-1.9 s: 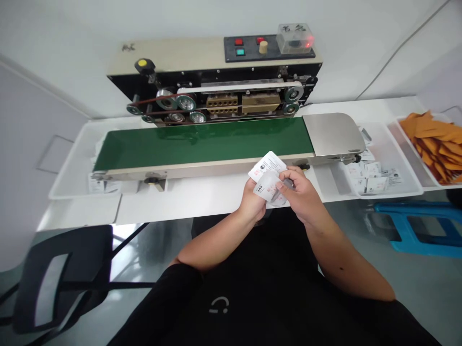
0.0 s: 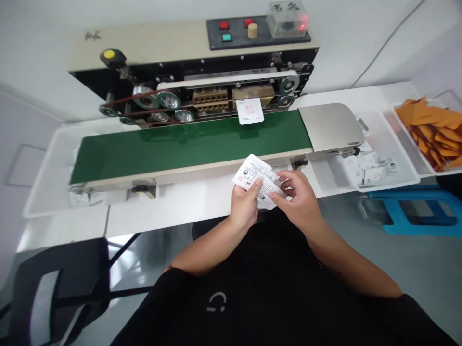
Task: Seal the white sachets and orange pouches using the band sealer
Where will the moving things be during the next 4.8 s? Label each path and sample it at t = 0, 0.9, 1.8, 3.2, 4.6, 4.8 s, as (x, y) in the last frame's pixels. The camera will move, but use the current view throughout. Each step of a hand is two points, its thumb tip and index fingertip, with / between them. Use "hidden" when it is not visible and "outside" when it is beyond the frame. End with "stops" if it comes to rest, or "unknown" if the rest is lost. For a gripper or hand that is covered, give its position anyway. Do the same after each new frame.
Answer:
first stack of white sachets: (254, 179) (248, 178) (245, 183) (265, 190) (254, 186) (252, 185)
white sachet: hidden (297, 186) (316, 102) (128, 120) stops
white sachet: hidden hidden hidden (277, 181) (315, 101) (306, 97)
left hand: (262, 178)/(258, 172) (242, 171)/(243, 163) (239, 178)/(239, 171) (272, 188)/(262, 177) (256, 181)/(249, 178) (253, 180)/(247, 178)
right hand: (269, 194)/(274, 177) (299, 188)/(296, 182) (316, 104)/(330, 97) (282, 182)/(283, 180) (315, 110)/(325, 107) (305, 105)/(315, 103)

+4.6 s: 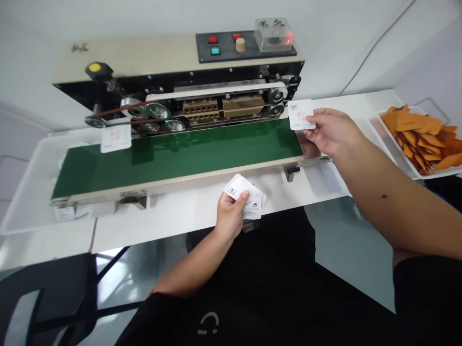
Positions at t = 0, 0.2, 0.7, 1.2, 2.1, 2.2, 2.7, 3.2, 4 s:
first stack of white sachets: (245, 196) (244, 195) (243, 195) (266, 212) (257, 211) (256, 211) (251, 210) (253, 200) (255, 203)
white sachet: (301, 114) (293, 110) (168, 130) (168, 130) (168, 130) (168, 130) (168, 130) (168, 130) hidden
white sachet: hidden hidden hidden (260, 193) (302, 112) (298, 112) (270, 117) stops
left hand: (247, 191)/(241, 188) (245, 190)/(240, 187) (244, 190)/(240, 187) (271, 202)/(265, 192) (262, 203)/(256, 198) (261, 202)/(254, 197) (254, 200)/(249, 196) (252, 189)/(248, 186) (251, 190)/(246, 190)
right hand: (303, 120)/(312, 118) (294, 115)/(303, 113) (302, 129)/(307, 124) (265, 195)/(267, 193) (302, 115)/(308, 117) (298, 114)/(304, 114) (288, 117)/(290, 119) (266, 203)/(264, 196) (263, 201)/(257, 200)

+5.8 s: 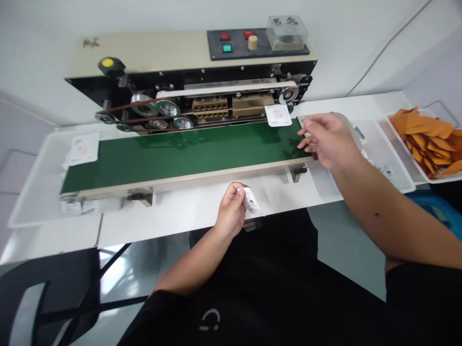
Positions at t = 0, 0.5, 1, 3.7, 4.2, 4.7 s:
white sachet: (251, 200) (258, 206) (315, 151) (172, 127) stops
left hand: (243, 189)/(242, 194) (245, 187)/(259, 192) (240, 200)/(260, 187) (248, 204)/(264, 205) (249, 205)/(262, 204) (255, 206)/(266, 205)
right hand: (300, 123)/(303, 126) (261, 211)/(263, 215) (319, 147)/(323, 154) unknown

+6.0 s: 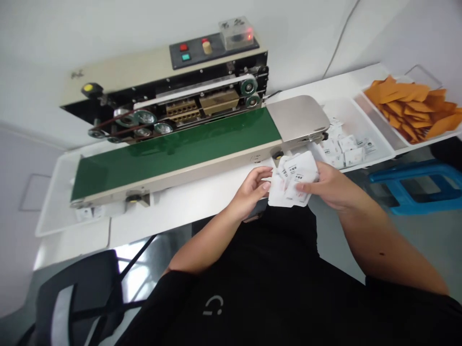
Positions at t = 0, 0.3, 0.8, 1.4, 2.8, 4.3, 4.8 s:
second stack of white sachets: (292, 179) (270, 188) (255, 182) (237, 187) (234, 190) (237, 191) (238, 191)
white sachet: hidden hidden hidden (265, 185) (229, 111) stops
white sachet: hidden hidden hidden hidden hidden (243, 187) (268, 107)
left hand: (269, 184)/(271, 173) (265, 178)/(265, 175) (246, 175)/(246, 174) (232, 180)/(231, 177) (229, 185)/(229, 182) (230, 177)/(237, 175) (233, 180)/(235, 179)
right hand: (293, 185)/(292, 169) (268, 193)/(268, 173) (260, 189)/(263, 188) (268, 190)/(266, 172) (258, 161)/(258, 156) (249, 187)/(245, 183) (277, 115)/(279, 110)

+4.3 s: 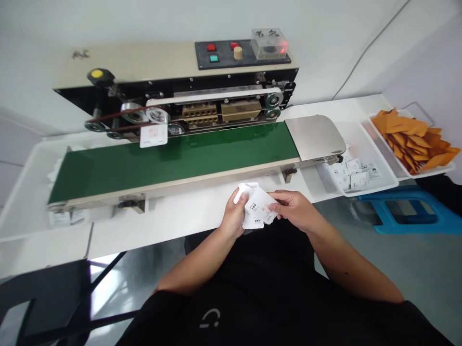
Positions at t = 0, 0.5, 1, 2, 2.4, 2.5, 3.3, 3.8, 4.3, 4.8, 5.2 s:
white sachet: (262, 206) (303, 126) (280, 115) (187, 133) (187, 133) (187, 133) (187, 133) (187, 133) (187, 133) hidden hidden
white sachet: hidden hidden hidden (261, 206) (280, 186) (289, 170) (281, 112) (112, 148) stops
white sachet: hidden hidden hidden hidden hidden hidden hidden hidden (266, 208) (270, 205) (273, 195)
left hand: (247, 193)/(250, 188) (249, 195)/(246, 191) (244, 195)/(242, 191) (263, 205)/(256, 193) (258, 202)/(250, 192) (256, 201)/(249, 192) (248, 195)/(243, 190) (249, 197)/(243, 190) (257, 198)/(249, 191) (257, 201)/(249, 193) (251, 197)/(243, 189)
right hand: (267, 206)/(261, 199) (304, 133)/(305, 127) (286, 119)/(285, 113) (267, 209)/(266, 202) (284, 189)/(287, 184) (293, 177)/(296, 171) (289, 122)/(293, 118) (288, 172)/(288, 163) (264, 212)/(260, 207) (277, 198)/(276, 201) (271, 196)/(270, 195)

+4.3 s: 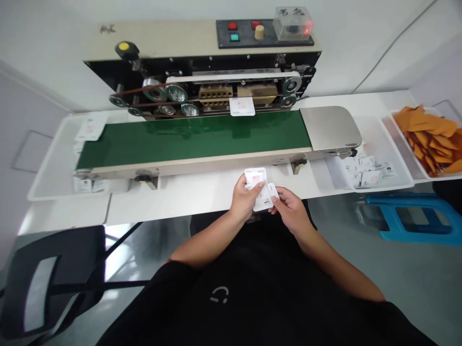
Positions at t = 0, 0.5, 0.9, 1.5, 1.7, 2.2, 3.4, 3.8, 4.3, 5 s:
second stack of white sachets: (258, 188) (258, 191) (253, 187) (250, 190) (250, 189) (249, 190) (257, 193) (265, 204) (255, 201) (254, 211)
white sachet: (273, 193) (277, 189) (281, 180) (290, 178) (292, 174) (320, 115) (259, 107) stops
white sachet: hidden hidden hidden hidden hidden hidden hidden (272, 187) (274, 185) (320, 119)
left hand: (265, 182)/(256, 176) (264, 184)/(257, 178) (259, 180)/(251, 174) (256, 183)/(248, 177) (256, 183)/(249, 177) (253, 183)/(247, 178) (266, 188)/(259, 182) (276, 198)/(270, 188) (267, 190)/(263, 187) (267, 205)/(264, 200)
right hand: (270, 197)/(267, 192) (285, 184)/(283, 188) (279, 180)/(278, 181) (287, 182)/(295, 175) (295, 180)/(304, 168) (319, 122)/(326, 118) (277, 188)/(275, 180) (276, 187)/(281, 190) (279, 191)/(279, 180) (324, 127)/(327, 121)

